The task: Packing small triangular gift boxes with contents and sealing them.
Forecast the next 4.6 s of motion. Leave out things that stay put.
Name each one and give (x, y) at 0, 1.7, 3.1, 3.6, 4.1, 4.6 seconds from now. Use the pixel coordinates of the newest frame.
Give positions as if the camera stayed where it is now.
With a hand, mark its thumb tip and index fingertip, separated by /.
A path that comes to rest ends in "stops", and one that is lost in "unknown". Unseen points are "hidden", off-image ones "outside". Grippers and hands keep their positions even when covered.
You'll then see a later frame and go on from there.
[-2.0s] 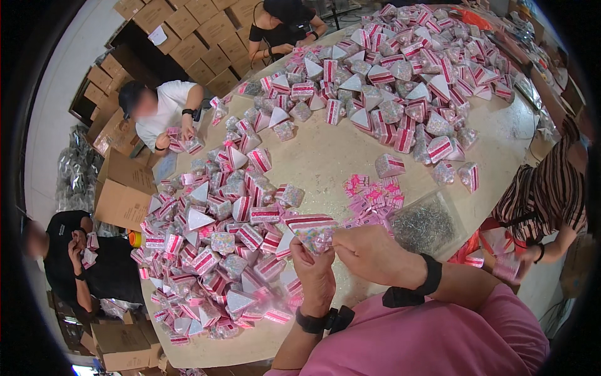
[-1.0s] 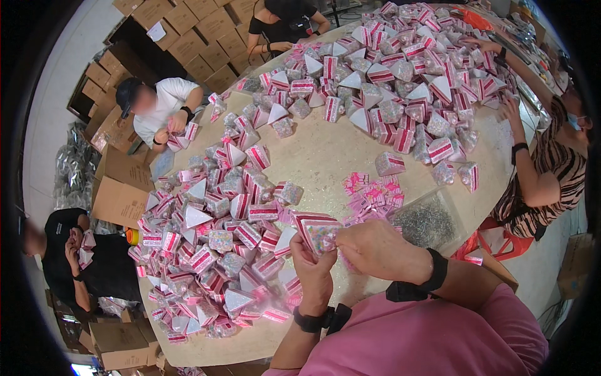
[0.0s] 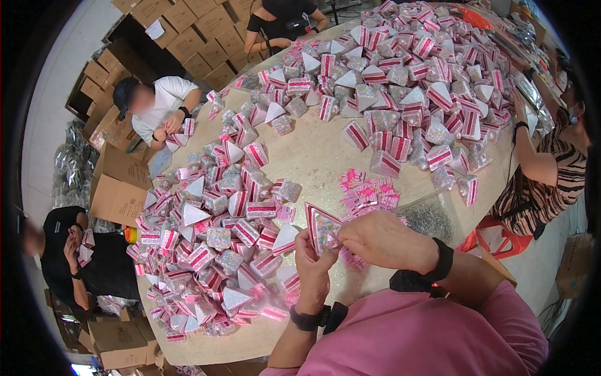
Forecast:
pink-striped triangular cake-slice box in clear wrap: (323, 230) (349, 227) (341, 215) (336, 218) (337, 222) (333, 226)
left hand: (336, 247)/(319, 227) (350, 239)/(348, 217) (366, 233)/(331, 208) (361, 228)/(314, 205) (362, 231)/(311, 208) (353, 237)/(305, 214)
right hand: (348, 241)/(350, 240) (363, 214)/(360, 202) (368, 211)/(361, 198) (373, 234)/(372, 231) (374, 234)/(378, 233) (366, 231)/(362, 234)

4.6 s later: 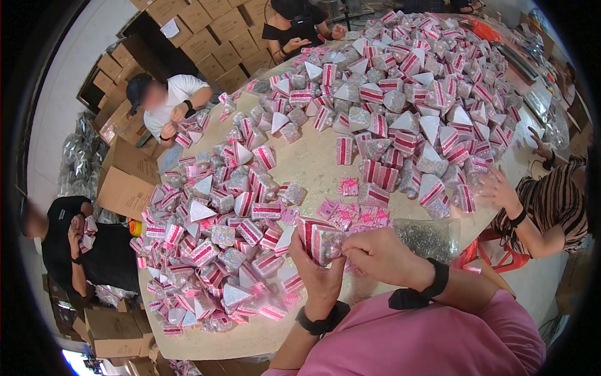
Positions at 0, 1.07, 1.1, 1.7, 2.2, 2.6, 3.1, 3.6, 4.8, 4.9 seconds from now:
pink-striped triangular cake-slice box in clear wrap: (321, 242) (305, 244) (303, 243) (324, 266) (306, 286) (286, 284) stops
clear plastic tray of metal pins: (427, 242) (427, 242) (427, 242) (427, 242) (427, 242) (407, 260) (413, 259) (407, 259) (359, 288) (359, 290)
small bunch of pink paper tags: hidden (340, 285) (340, 285) (340, 285) (340, 285) (340, 285) (340, 285) (344, 271) (334, 262) (334, 262)
left hand: (340, 253)/(296, 229) (320, 257)/(289, 238) (317, 257)/(287, 238) (321, 287)/(313, 256) (309, 285)/(307, 272) (239, 274)/(227, 264) (356, 281)/(362, 261) (355, 282)/(358, 271) (330, 313)/(323, 300) (328, 315)/(322, 304)
right hand: (349, 251)/(346, 252) (320, 259)/(323, 251) (319, 262)/(323, 252) (333, 284)/(326, 283) (347, 274)/(342, 256) (421, 251)/(419, 247) (404, 254)/(400, 243) (402, 223)/(403, 223) stops

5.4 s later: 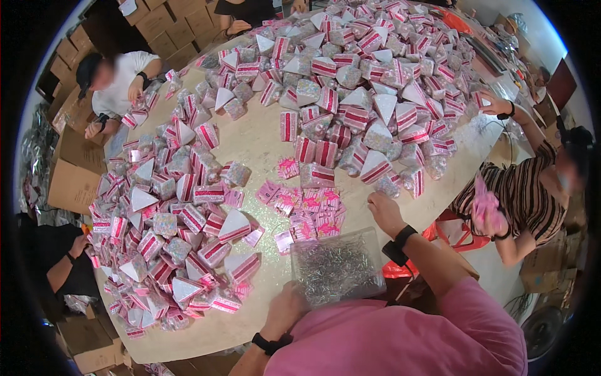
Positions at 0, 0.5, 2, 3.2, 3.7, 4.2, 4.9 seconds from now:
clear plastic tray of metal pins: (337, 269) (343, 266) (315, 250) (363, 236) stops
left hand: (304, 297)/(300, 287) (306, 288)/(301, 281) (272, 271)/(275, 261) (336, 272)/(333, 269) (293, 265)/(287, 252) (312, 249)/(300, 227) (273, 248)/(292, 228)
right hand: (371, 205)/(372, 202) (366, 203)/(368, 202) (372, 204)/(372, 202) (403, 201)/(402, 202) (411, 209)/(408, 209) (385, 228)/(383, 230) (347, 239)/(345, 239)

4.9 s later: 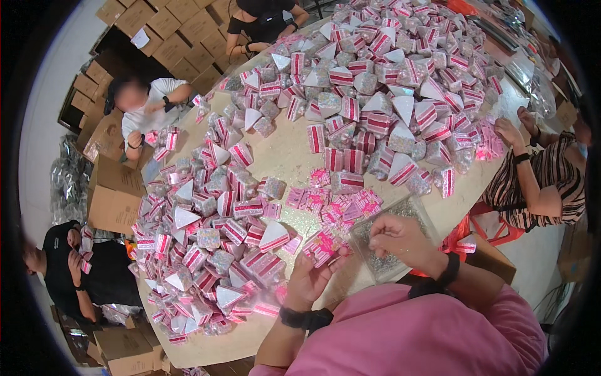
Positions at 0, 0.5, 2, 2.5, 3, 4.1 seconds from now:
small bunch of pink paper tags: (323, 246) (328, 248) (344, 250) (355, 277) (320, 244) hidden
left hand: (306, 253)/(324, 234) (304, 250)/(329, 242) (334, 257)/(328, 247) (333, 280)/(331, 260) (326, 257)/(325, 267) (346, 196)/(338, 175)
right hand: (373, 240)/(372, 240) (361, 237)/(361, 236) (335, 252)/(332, 256) (335, 268)/(337, 272) (333, 267)/(331, 257) (401, 237)/(399, 232)

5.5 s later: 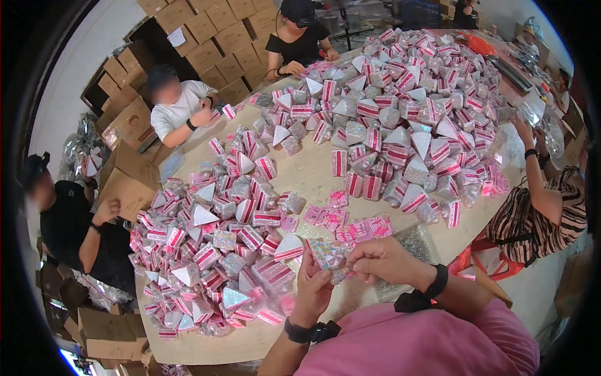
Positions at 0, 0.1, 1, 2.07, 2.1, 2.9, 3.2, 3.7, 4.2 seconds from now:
pink-striped triangular cake-slice box in clear wrap: (329, 258) (327, 258) (310, 259) (316, 258) (316, 258) (321, 256) (322, 253) stops
left hand: (329, 270)/(324, 242) (327, 270)/(319, 240) (317, 280)/(305, 240) (332, 277)/(299, 240) (333, 277)/(299, 240) (336, 273)/(309, 237) (338, 269)/(316, 236) (335, 269)/(312, 236) (339, 266)/(317, 236)
right hand: (354, 265)/(349, 266) (354, 267)/(348, 268) (339, 274)/(335, 270) (344, 269)/(349, 269) (344, 268)/(349, 269) (347, 263)/(352, 263) (347, 259)/(351, 262) stops

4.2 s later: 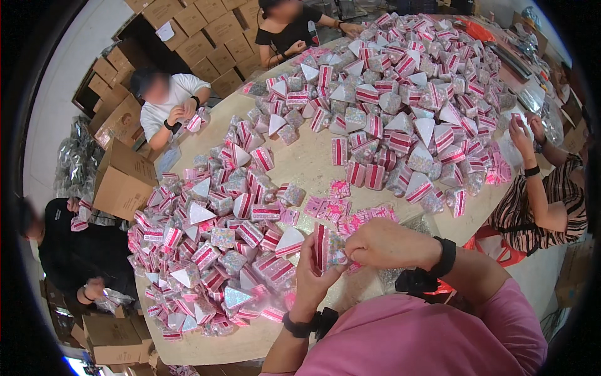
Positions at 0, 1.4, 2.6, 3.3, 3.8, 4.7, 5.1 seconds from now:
pink-striped triangular cake-slice box in clear wrap: (329, 249) (327, 245) (326, 246) (330, 245) (324, 245) (321, 240) (333, 245)
left hand: (346, 263)/(320, 231) (338, 263)/(314, 230) (343, 262)/(312, 230) (341, 259)/(322, 230) (339, 259)/(308, 231) (330, 260)/(315, 232) (331, 262)/(325, 234)
right hand: (357, 254)/(359, 256) (348, 251)/(352, 252) (352, 255)/(356, 251) (349, 250)/(353, 250) (349, 250)/(354, 248) (344, 247)/(349, 249) (339, 231)/(342, 231)

